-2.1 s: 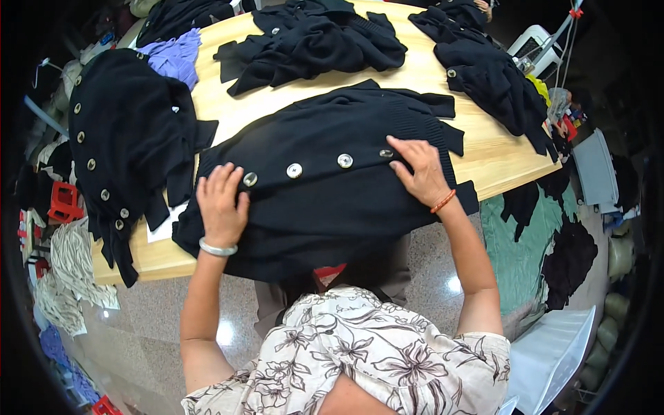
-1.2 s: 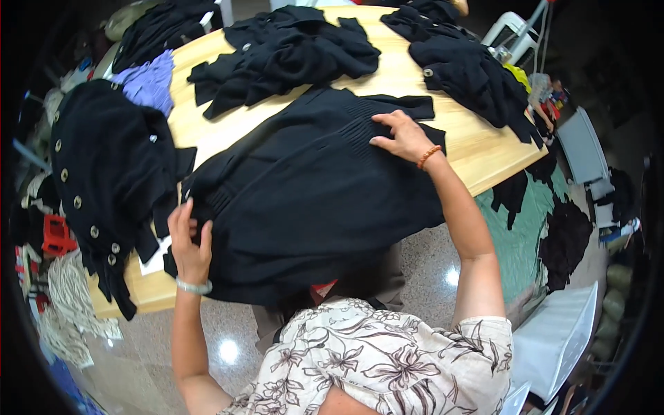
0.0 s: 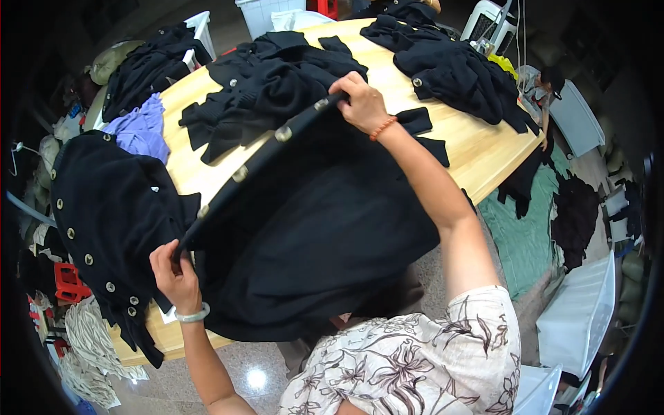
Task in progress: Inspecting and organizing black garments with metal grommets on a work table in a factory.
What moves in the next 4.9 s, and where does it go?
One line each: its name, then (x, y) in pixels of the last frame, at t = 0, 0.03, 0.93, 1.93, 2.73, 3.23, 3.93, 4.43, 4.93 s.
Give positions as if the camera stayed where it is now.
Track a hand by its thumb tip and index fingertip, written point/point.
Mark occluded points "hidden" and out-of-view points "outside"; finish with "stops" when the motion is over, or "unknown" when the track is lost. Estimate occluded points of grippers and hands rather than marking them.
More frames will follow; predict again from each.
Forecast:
black cardigan with metal buttons: (306, 218) (311, 219) (321, 241) (301, 249) (296, 252) (298, 250) (304, 241) (311, 230) (332, 222)
left hand: (184, 254)/(180, 241) (184, 259)/(180, 245) (242, 282)/(236, 277) (218, 259)/(210, 247) (241, 262)/(241, 256) (256, 282)/(250, 256) (239, 271)/(242, 265) (255, 239)/(251, 223) (256, 252)/(258, 249)
right hand: (342, 104)/(336, 97) (350, 107)/(344, 100) (437, 108)/(433, 114) (260, 280)/(256, 272) (257, 275)/(247, 259) (262, 273)/(253, 256) (260, 269)/(250, 264) (282, 262)/(277, 256) (273, 265)/(267, 256)

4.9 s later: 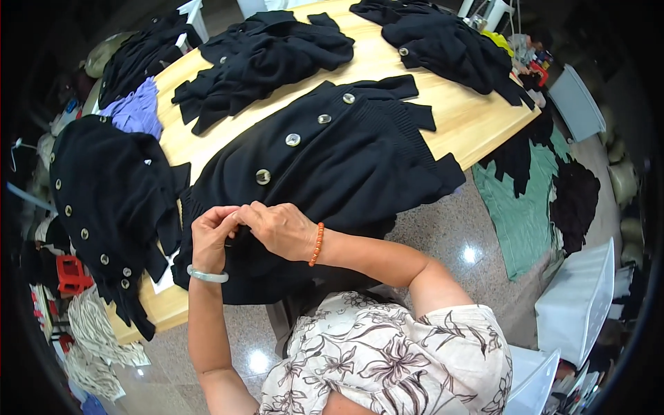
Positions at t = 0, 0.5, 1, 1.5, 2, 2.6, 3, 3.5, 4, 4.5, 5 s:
black cardigan with metal buttons: (311, 182) (315, 182) (314, 185) (307, 183) (321, 176) (333, 175) (342, 182) (330, 178) (324, 180) (328, 188) (321, 191)
left hand: (237, 213)/(239, 210) (248, 235)/(248, 217) (241, 226)/(245, 221) (274, 191)/(272, 176) (273, 189)/(275, 188) (257, 206)/(262, 196) (268, 206)/(270, 200) (299, 173)/(297, 160) (306, 171)/(305, 173) (297, 191)/(305, 182) (286, 193)/(281, 186)
right hand: (253, 225)/(246, 216) (257, 231)/(257, 217) (265, 227)/(259, 223) (290, 205)/(287, 199) (288, 207)/(282, 192) (290, 205)/(289, 200) (300, 214)/(304, 206) (318, 187)/(322, 183) (316, 192)/(315, 168) (323, 193)/(316, 181) (345, 184)/(349, 179)

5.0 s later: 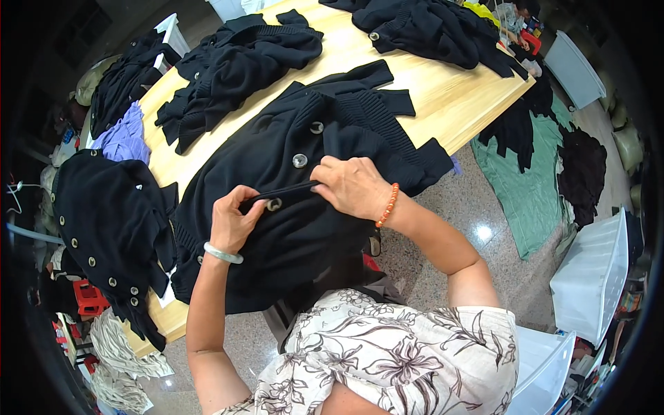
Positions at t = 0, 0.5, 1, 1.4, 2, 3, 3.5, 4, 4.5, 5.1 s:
black cardigan with metal buttons: (296, 197) (297, 195) (298, 192) (298, 199) (305, 196) (323, 186) (328, 186) (325, 190) (330, 194) (323, 206)
left hand: (263, 203)/(257, 197) (302, 169)/(299, 161) (302, 168)/(303, 163) (294, 173)/(299, 167) (302, 165)/(291, 161) (316, 139)/(317, 135) (328, 142)/(328, 140) (325, 169)/(329, 149) (316, 153)/(323, 148) (304, 160)/(310, 154)
right hand: (318, 187)/(322, 181) (322, 184)/(322, 175) (311, 185)/(312, 163) (321, 177)/(313, 166) (347, 165)/(350, 158) (341, 160)/(344, 157) (332, 165)/(342, 143) (334, 166)/(341, 155) (345, 163)/(344, 158) (335, 169)/(331, 162)

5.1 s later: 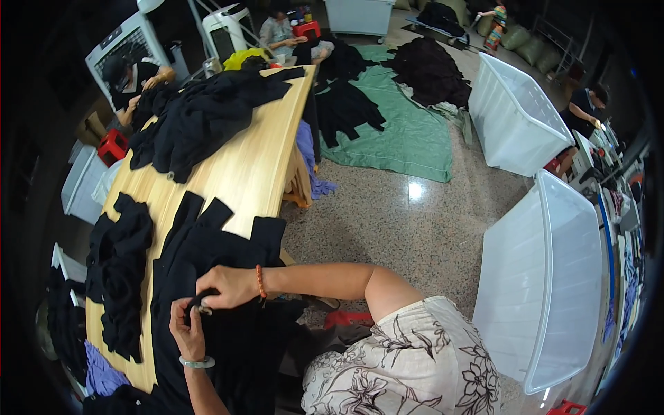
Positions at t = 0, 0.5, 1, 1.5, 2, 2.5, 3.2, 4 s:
black cardigan with metal buttons: (233, 327) (233, 318) (274, 173) (283, 199) (350, 210) (33, 255) (67, 332) (67, 332)
left hand: (195, 309)/(193, 304) (186, 336)/(154, 327) (221, 306)/(154, 268) (201, 289)/(168, 270) (199, 375)/(175, 374) (204, 373)/(179, 373) (211, 389)/(187, 386) (179, 402)/(168, 394)
right hand: (209, 303)/(206, 300) (222, 320)/(172, 272) (260, 199)/(198, 193) (316, 284)/(277, 255) (350, 240)/(319, 204) unknown

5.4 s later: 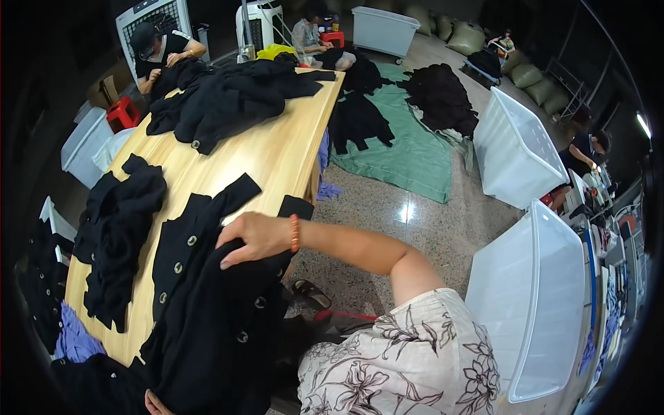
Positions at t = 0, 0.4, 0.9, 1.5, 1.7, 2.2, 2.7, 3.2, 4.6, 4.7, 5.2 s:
black cardigan with metal buttons: (213, 322) (217, 330) (213, 333) (219, 324) (215, 340) (211, 341) (221, 329) (219, 315) (221, 311) (218, 307) (222, 317)
left hand: (150, 394)/(149, 391) (161, 379)/(142, 372) (152, 376)/(146, 374) (207, 382)/(192, 378) (210, 391)/(204, 390) (220, 398)/(219, 402) (156, 361)/(152, 363) (210, 395)/(205, 387) (213, 395)/(196, 381) (208, 391)/(199, 383) (209, 393)/(210, 389)
right hand: (227, 270)/(223, 254) (207, 249)/(201, 238) (199, 230)/(189, 225) (240, 167)/(233, 157) (214, 189)/(207, 180) (224, 402)/(210, 395) (224, 382)/(219, 377) (226, 389)/(218, 385) (216, 388)/(208, 377) (215, 386)/(208, 378) (221, 380)/(213, 379)

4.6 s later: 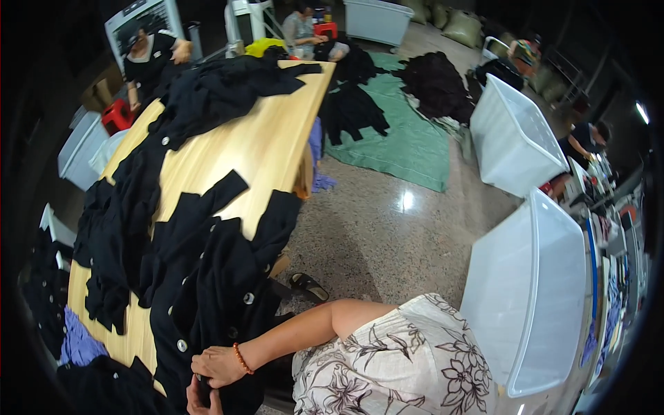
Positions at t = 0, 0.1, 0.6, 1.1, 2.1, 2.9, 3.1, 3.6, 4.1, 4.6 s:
black cardigan with metal buttons: (218, 306) (215, 302) (218, 312) (211, 327) (209, 322) (216, 322) (214, 326) (219, 295) (218, 296) (216, 308)
left hand: (211, 389)/(194, 375) (205, 385)/(197, 377) (206, 387)/(207, 383) (202, 387)/(188, 378) (208, 355)/(204, 348) (209, 361)/(204, 361) (200, 357)/(192, 355) (198, 326)/(195, 325) (204, 337)/(197, 326) (203, 340)/(202, 332)
right hand: (213, 382)/(206, 371) (212, 380)/(206, 371) (218, 374)/(210, 373) (231, 360)/(225, 358) (222, 356)/(202, 343) (221, 349)/(219, 340) (230, 330)/(226, 325) (217, 334)/(213, 328) (212, 333)/(209, 324) (223, 329)/(215, 327)

